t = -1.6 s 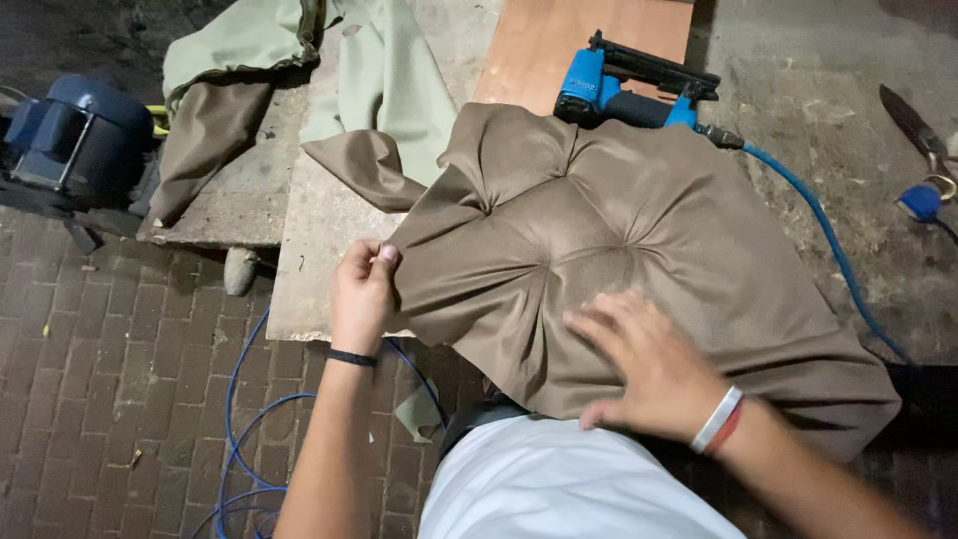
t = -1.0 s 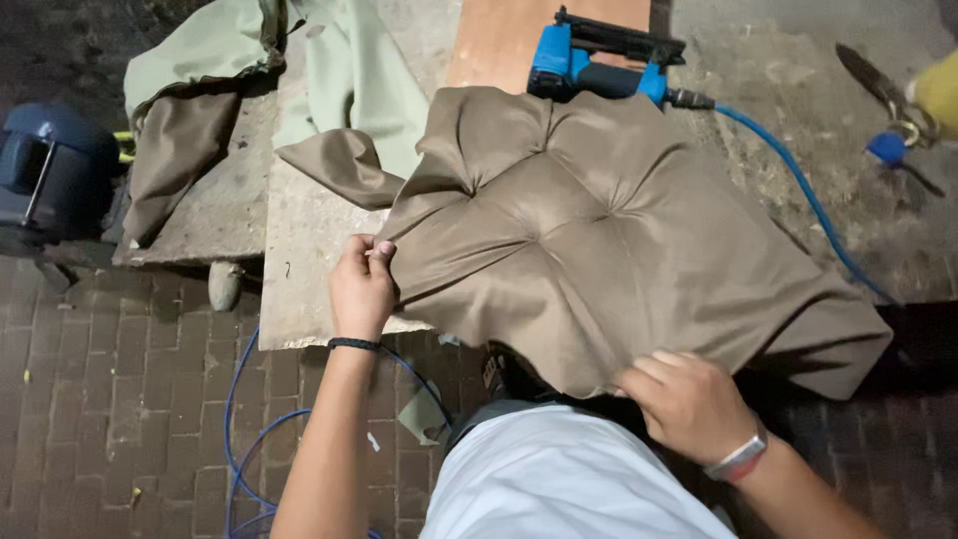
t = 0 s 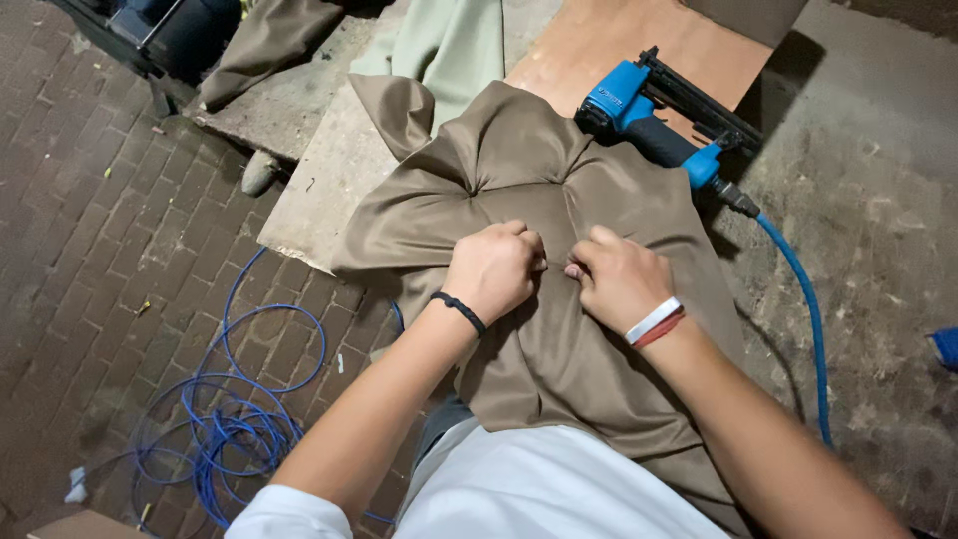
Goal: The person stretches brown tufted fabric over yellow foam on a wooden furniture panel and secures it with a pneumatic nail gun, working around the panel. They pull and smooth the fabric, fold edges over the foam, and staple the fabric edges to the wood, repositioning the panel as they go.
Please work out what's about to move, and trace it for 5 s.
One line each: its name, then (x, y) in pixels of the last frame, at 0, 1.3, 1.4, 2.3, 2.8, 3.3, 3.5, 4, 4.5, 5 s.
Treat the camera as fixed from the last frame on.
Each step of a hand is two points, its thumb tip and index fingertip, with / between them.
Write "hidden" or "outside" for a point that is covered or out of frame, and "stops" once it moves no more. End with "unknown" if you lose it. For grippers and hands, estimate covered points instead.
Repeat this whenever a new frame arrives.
brown tufted fabric: (546, 269) (573, 327) (576, 328) (578, 310) (560, 274) (539, 253) (526, 238) (534, 213) (520, 227) (532, 253)
left hand: (540, 261)/(534, 256) (562, 475)/(601, 405) (561, 488)/(608, 410) (581, 471)/(592, 463) (647, 388)/(660, 363) (672, 308)/(652, 241) (660, 288)/(639, 230) (624, 258)/(612, 218) (615, 246)/(605, 207) (554, 359)/(487, 350)
right hand: (571, 266)/(579, 266) outside/(710, 474) outside/(749, 500) (741, 523)/(770, 472) (760, 518)/(776, 496) (757, 101)/(765, 77) outside outside outside (583, 270)/(579, 273)

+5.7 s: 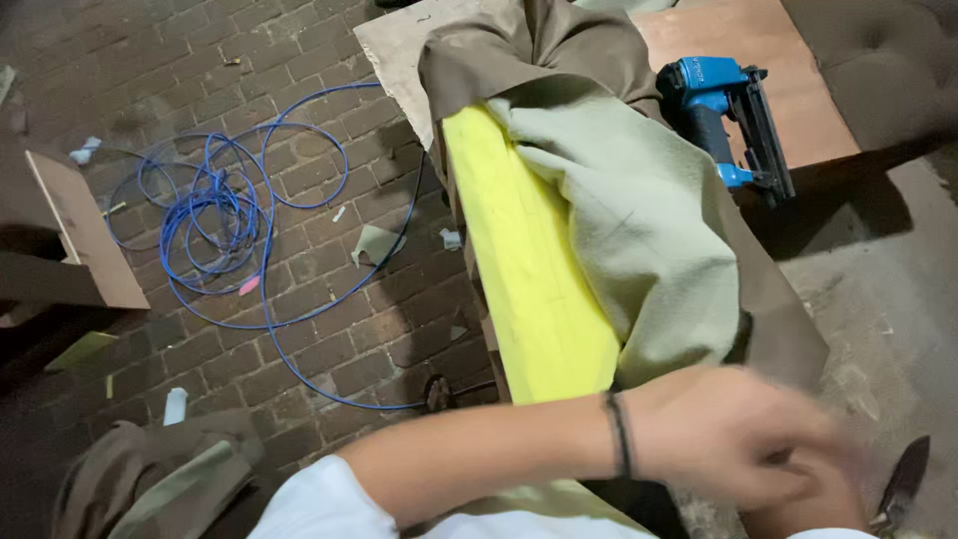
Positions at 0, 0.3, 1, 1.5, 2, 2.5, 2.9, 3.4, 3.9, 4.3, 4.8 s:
brown tufted fabric: (614, 187) (614, 187) (637, 196) (594, 194) (566, 206) (570, 215) (574, 216) (555, 224) (547, 222) stops
thin metal needle: hidden (622, 226) (601, 271) (589, 298) (554, 357) (554, 366) (551, 344) (538, 365) (530, 370) (536, 368) (531, 362)
left hand: (811, 474)/(834, 431) (604, 253)/(606, 233) (605, 234)/(601, 234) (572, 295)/(569, 288) (545, 354)/(547, 337) (550, 361)/(552, 350) (542, 344)/(552, 340) (520, 364)/(529, 364) (505, 345)/(523, 349) (523, 357)/(536, 358) (518, 359)/(528, 356)
right hand: (614, 210)/(616, 202) (623, 218)/(622, 212) (627, 239)/(621, 238) outside/(668, 537) (543, 377)/(538, 364) (552, 385)/(536, 380) (555, 354)/(540, 350) (546, 369)/(532, 373) (539, 375)/(516, 392) (547, 376)/(526, 380) (532, 371)/(519, 382)

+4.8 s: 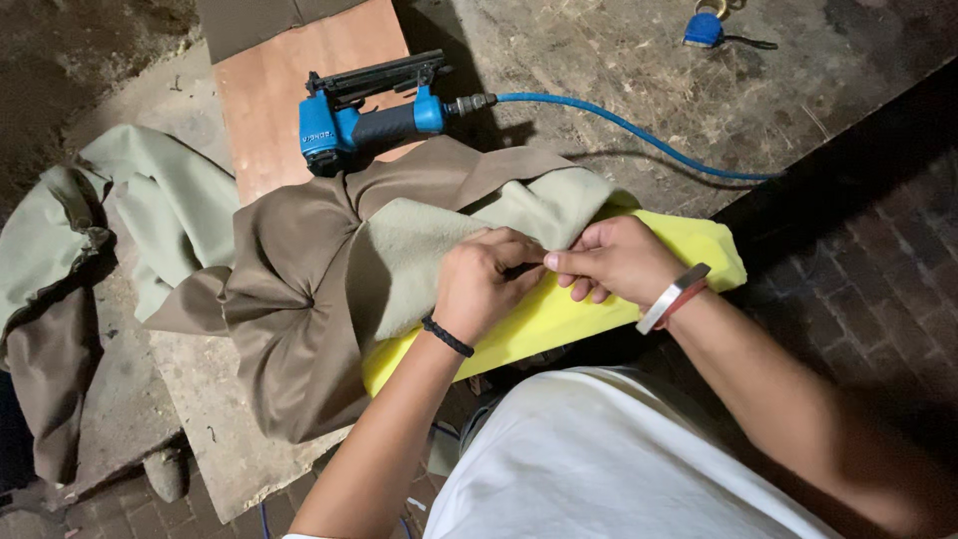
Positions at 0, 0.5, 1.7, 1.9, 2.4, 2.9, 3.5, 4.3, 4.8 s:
brown tufted fabric: (397, 255) (394, 256) (394, 252) (395, 255) (396, 252) (383, 249) (381, 241) (380, 237) (385, 244)
blue pneumatic nail gun: (370, 117) (370, 117) (370, 117) (370, 117) (370, 117) (370, 117) (370, 117) (495, 67) (680, 243)
left hand: (544, 271)/(540, 261) (542, 267)/(542, 259) (547, 270)/(558, 249) (554, 270)/(555, 257) (544, 265)/(558, 252) (547, 256)/(555, 238) (536, 247)/(552, 230) (545, 246)/(554, 235) (550, 245)/(556, 229)
right hand: (553, 257)/(564, 271) (573, 248)/(570, 264) (565, 258)/(570, 271) (567, 261)/(574, 273) (579, 259)/(582, 265) (568, 256)/(577, 248) (567, 248)/(573, 252) (506, 115)/(500, 71) (667, 272)/(662, 253)

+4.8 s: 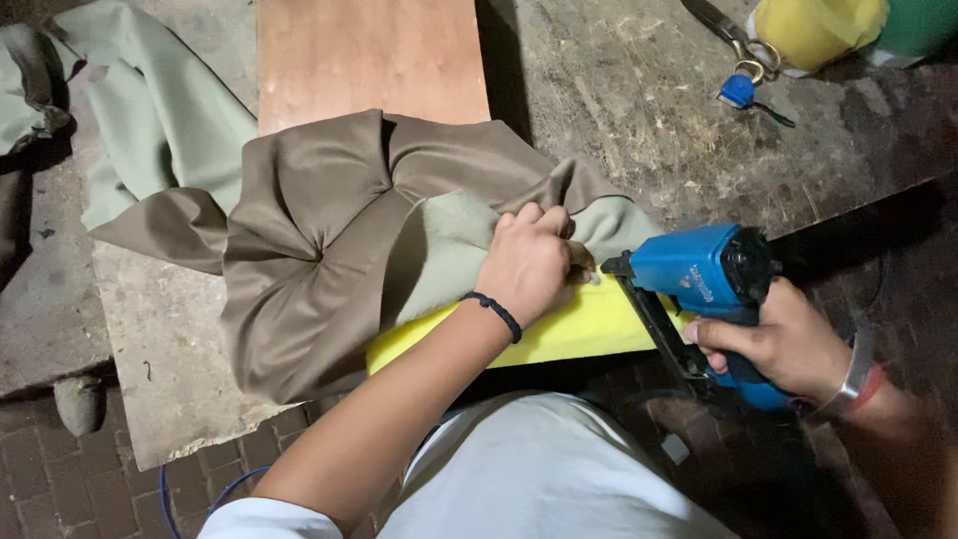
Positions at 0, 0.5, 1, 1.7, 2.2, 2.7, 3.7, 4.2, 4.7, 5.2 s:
brown tufted fabric: (412, 232) (407, 235) (406, 235) (408, 242) (404, 245) (408, 249) (419, 191) (446, 241) (450, 254) (445, 246)
blue pneumatic nail gun: (704, 307) (689, 309) (665, 294) (703, 321) (671, 307) (698, 310) (602, 145) (591, 150) stops
left hand: (579, 276)/(589, 262) (577, 274)/(581, 276) (573, 279)/(586, 277) (584, 281)/(591, 272) (583, 285)/(589, 276) (586, 287)/(592, 271) (513, 196)/(469, 163) (603, 311)/(576, 314) (607, 365)/(610, 348) (499, 346)/(503, 343)
right hand: (689, 332)/(685, 312) (664, 336)/(690, 349) (657, 332)/(689, 340) (685, 341)/(662, 325) (652, 347)/(669, 353) (680, 347)/(710, 354) (589, 169)/(575, 136) (664, 173)/(652, 179) (730, 309)/(717, 282) (451, 126)/(451, 112)

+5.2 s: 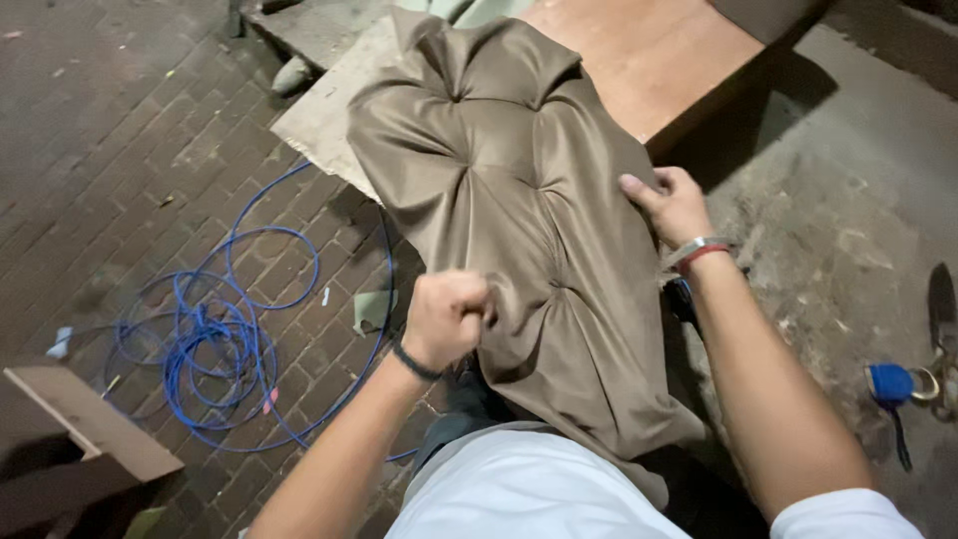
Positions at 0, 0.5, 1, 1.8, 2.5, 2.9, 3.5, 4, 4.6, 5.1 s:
brown tufted fabric: (524, 232) (526, 229) (524, 228) (515, 206) (516, 207) (528, 214) (378, 239) (370, 200) (373, 201) (378, 206)
wooden furniture panel with yellow foam: (644, 57) (644, 57) (644, 57) (644, 57) (642, 7) (628, 15) (554, 79) (555, 88) stops
left hand: (469, 312)/(473, 312) (414, 272)/(426, 278) (416, 260)/(414, 269) (536, 100)/(531, 99) (469, 220)/(379, 213) (463, 211)/(444, 234) (297, 214)/(318, 222) (429, 111)/(425, 102) (450, 140)/(448, 114) (458, 154)/(460, 128)
right hand: (626, 180)/(640, 176) (653, 159)/(651, 175) (655, 157)/(660, 167) (580, 86)/(580, 57) (562, 67)/(559, 55) (573, 75)/(571, 54) (469, 126)/(470, 112) (465, 96)/(458, 89) (460, 107)/(465, 104) (473, 113)/(475, 84)

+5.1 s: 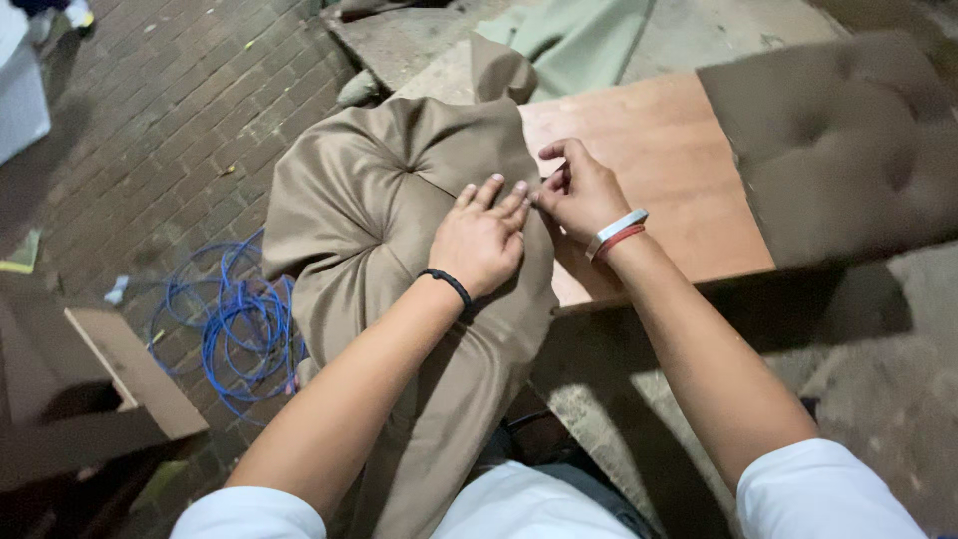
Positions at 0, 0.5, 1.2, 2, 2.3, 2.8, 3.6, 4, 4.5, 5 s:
brown tufted fabric: (419, 277) (407, 281) (425, 270) (418, 270) (424, 269) (423, 294) (436, 293) (418, 299) (411, 311) (407, 303)
blue pneumatic nail gun: hidden (792, 464) (601, 187) (568, 166) (696, 159) (697, 212) stops
left hand: (515, 235)/(523, 203) (517, 249)/(527, 218) (534, 227)/(539, 195) (536, 233)/(537, 209) (530, 229)/(536, 198) (462, 263)/(439, 211) (465, 265)/(454, 217) (526, 337)/(502, 253) (523, 331)/(496, 251) (537, 324)/(503, 250)
right hand: (539, 189)/(548, 158) (742, 466)/(804, 455) (614, 213)/(638, 213) (603, 181)/(616, 169) (708, 203)/(729, 158) (555, 319)/(549, 314) (543, 264)/(544, 290) (536, 292)/(541, 301) (523, 315)/(524, 313) (527, 301)/(530, 308)

